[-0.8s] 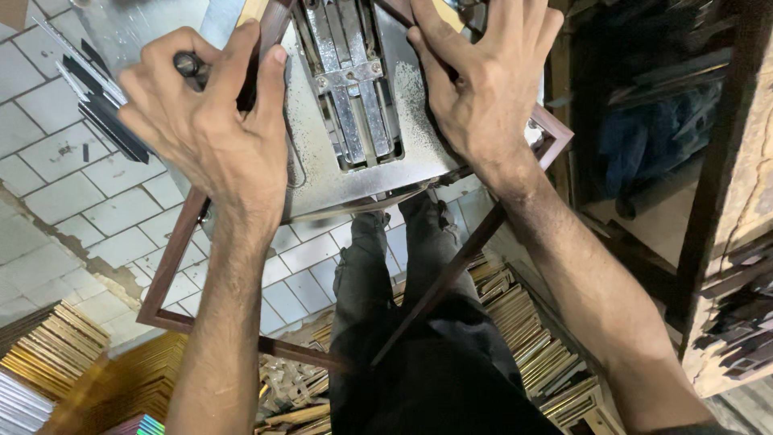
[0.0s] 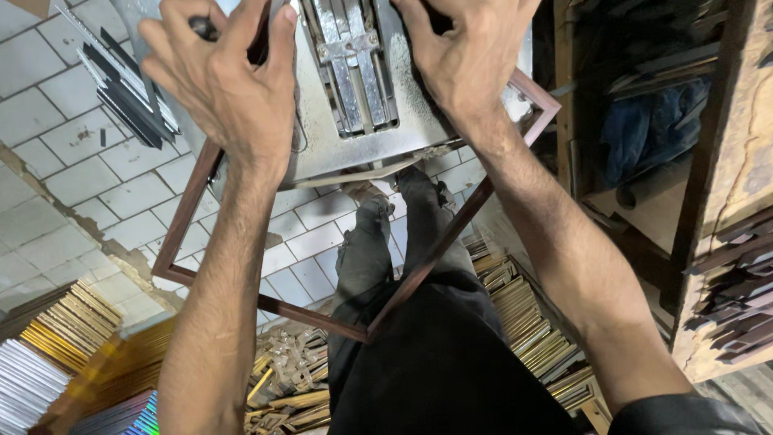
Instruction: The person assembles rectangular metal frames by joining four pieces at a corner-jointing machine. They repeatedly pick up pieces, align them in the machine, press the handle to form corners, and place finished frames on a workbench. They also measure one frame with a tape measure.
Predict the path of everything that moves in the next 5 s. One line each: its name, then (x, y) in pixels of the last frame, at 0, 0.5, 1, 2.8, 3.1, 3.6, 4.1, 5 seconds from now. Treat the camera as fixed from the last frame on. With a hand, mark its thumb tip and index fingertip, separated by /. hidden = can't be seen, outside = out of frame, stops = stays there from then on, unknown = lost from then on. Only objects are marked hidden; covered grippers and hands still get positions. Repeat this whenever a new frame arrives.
brown rectangular picture frame: (353, 151) (355, 155) (352, 145) (335, 138) (327, 149) (236, 265) (338, 194) (368, 157)
left hand: (293, 18)/outside (285, 11)/(263, 9) (297, 3)/outside (342, 310)/(352, 284) (321, 308)/(323, 289) (28, 405)/(29, 393) outside (275, 79)/(259, 51)

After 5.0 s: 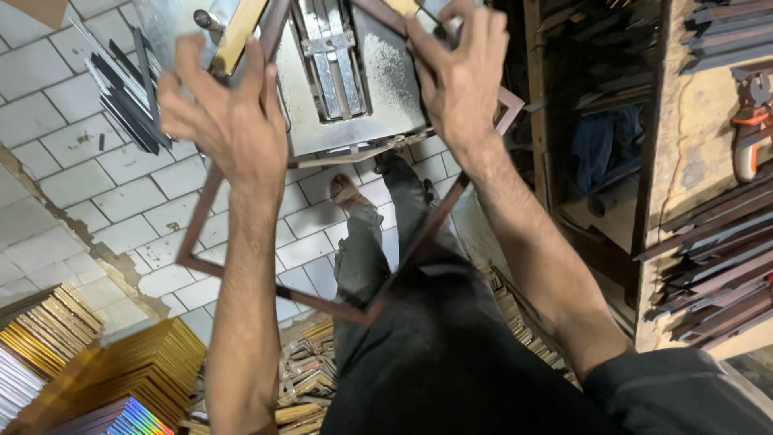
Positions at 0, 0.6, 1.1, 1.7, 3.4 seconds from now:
brown rectangular picture frame: (348, 151) (337, 144) (339, 147) (330, 161) hidden
left hand: (266, 78)/(254, 53) (280, 29)/(260, 1) (283, 29)/(261, 10) (281, 55)/(258, 29) (477, 140)/(454, 102)
right hand: (417, 43)/(418, 12) (393, 28)/(399, 11) (388, 24)/(395, 20) (378, 28)/(383, 1) unknown

